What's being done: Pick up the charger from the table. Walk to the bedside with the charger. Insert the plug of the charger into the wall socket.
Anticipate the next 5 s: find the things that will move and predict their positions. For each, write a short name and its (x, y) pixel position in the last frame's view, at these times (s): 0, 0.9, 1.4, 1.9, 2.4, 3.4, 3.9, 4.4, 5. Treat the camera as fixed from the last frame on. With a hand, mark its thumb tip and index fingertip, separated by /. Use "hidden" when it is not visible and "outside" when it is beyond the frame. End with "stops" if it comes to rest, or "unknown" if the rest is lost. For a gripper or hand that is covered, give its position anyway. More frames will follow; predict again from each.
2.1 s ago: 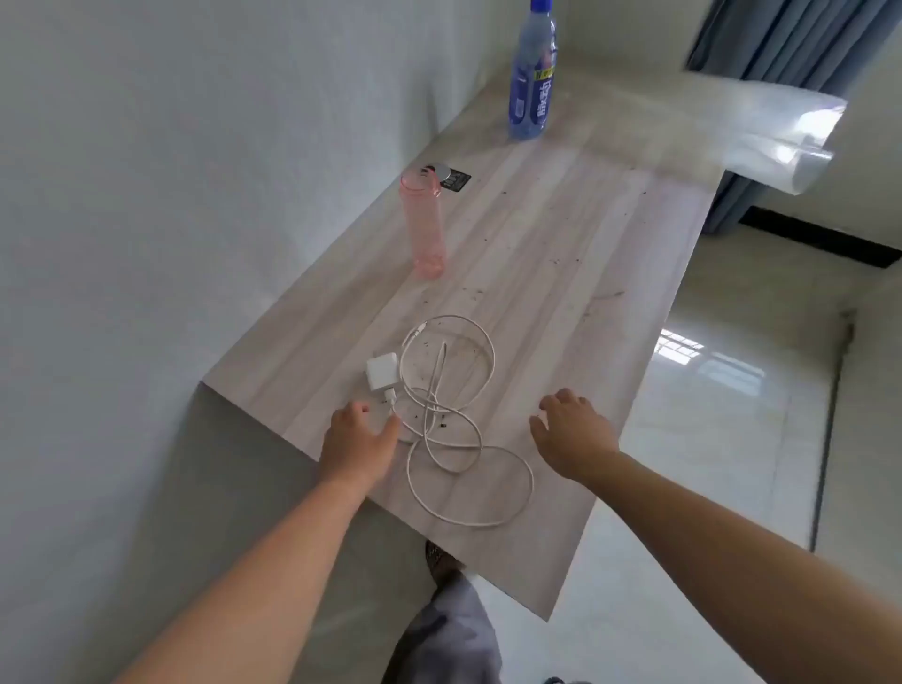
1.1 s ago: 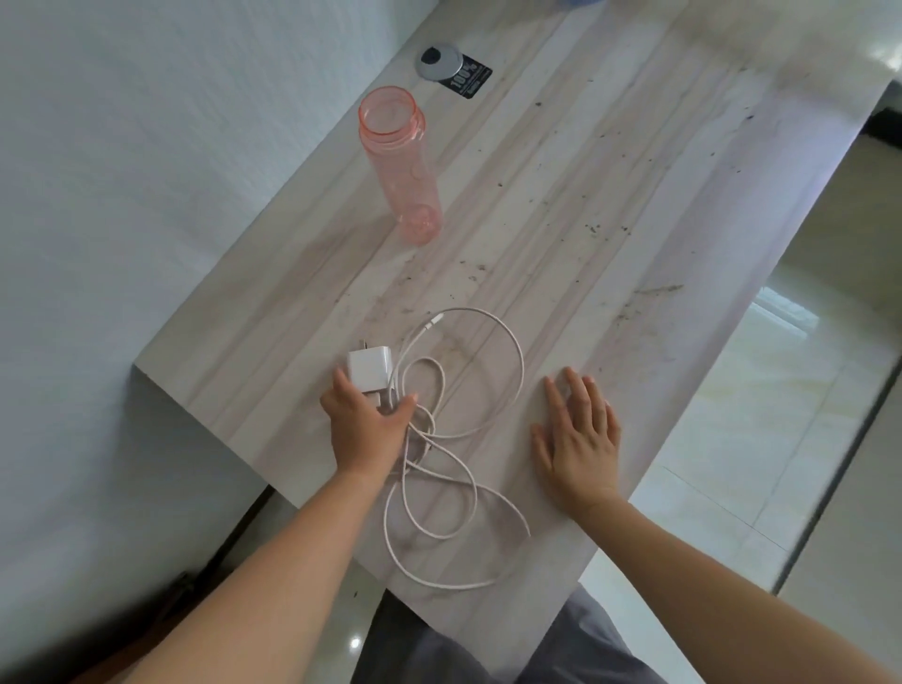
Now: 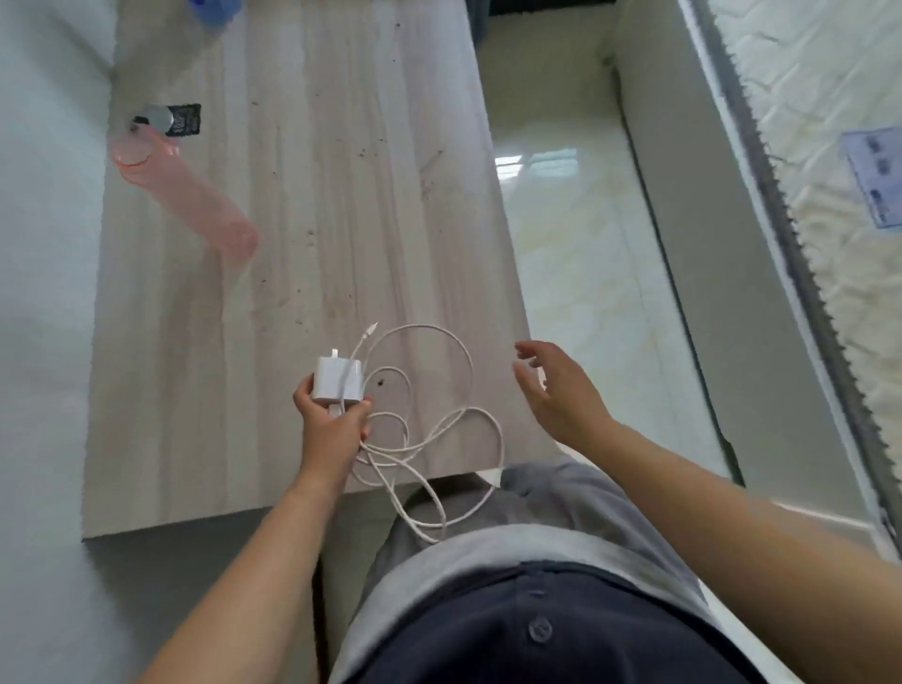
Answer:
white charger with cable: (338, 379) outside outside outside outside outside outside outside outside
left hand: (364, 403)/(324, 375) outside outside outside outside outside outside outside outside
right hand: (515, 363)/(515, 347) outside outside outside outside outside outside outside outside

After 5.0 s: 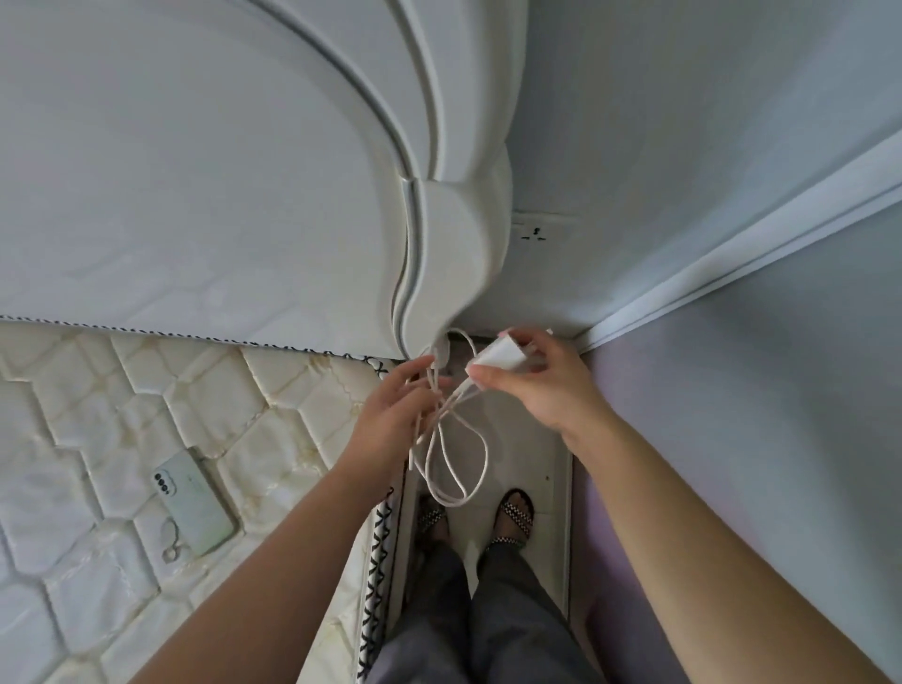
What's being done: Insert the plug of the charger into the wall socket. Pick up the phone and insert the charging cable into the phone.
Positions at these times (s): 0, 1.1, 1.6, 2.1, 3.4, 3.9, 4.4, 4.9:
white charger with cable: (496, 358) (512, 296) (536, 279) (530, 271) (524, 282) (511, 308) (313, 440) (326, 429)
left hand: (442, 400)/(437, 361) (319, 378)/(318, 377) (365, 361)/(375, 361) (371, 369)/(376, 373) (344, 373)/(357, 382) (299, 432)/(316, 433) (223, 514)/(215, 507) (223, 492)/(168, 497)
right hand: (466, 369)/(493, 334) (505, 307)/(498, 308) (527, 277)/(527, 278) (519, 266)/(533, 267) (519, 293)/(542, 282) (326, 429)/(338, 433) (256, 476)/(268, 483) (258, 487)/(257, 477)

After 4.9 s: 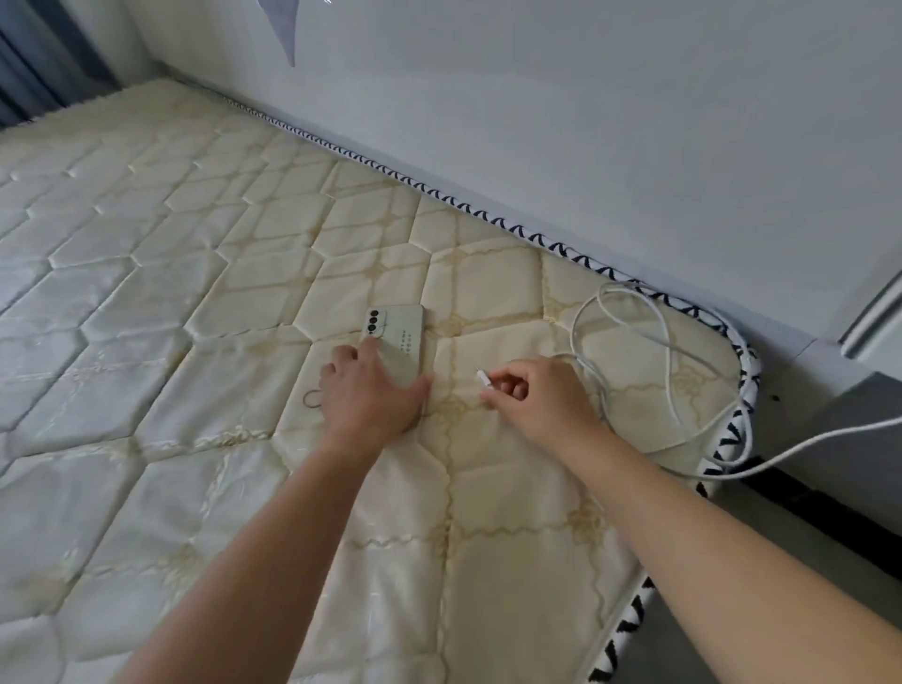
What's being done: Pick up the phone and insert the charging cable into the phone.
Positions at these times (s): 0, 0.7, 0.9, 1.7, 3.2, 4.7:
white charger with cable: (634, 367) (693, 386) (693, 389) (692, 374) (688, 384) (688, 385)
smartphone in pale green case: (393, 353) (468, 371) (483, 353) (462, 382) (461, 408) (465, 415)
left hand: (427, 372)/(368, 339) (493, 374)/(451, 331) (504, 355)/(464, 316) (519, 416)/(516, 344) (524, 471)/(537, 382) (408, 439)/(367, 367)
right hand: (478, 391)/(482, 380) (580, 431)/(574, 430) (577, 430)/(573, 429) (565, 432)/(573, 417) (557, 441)/(561, 435) (484, 481)/(521, 388)

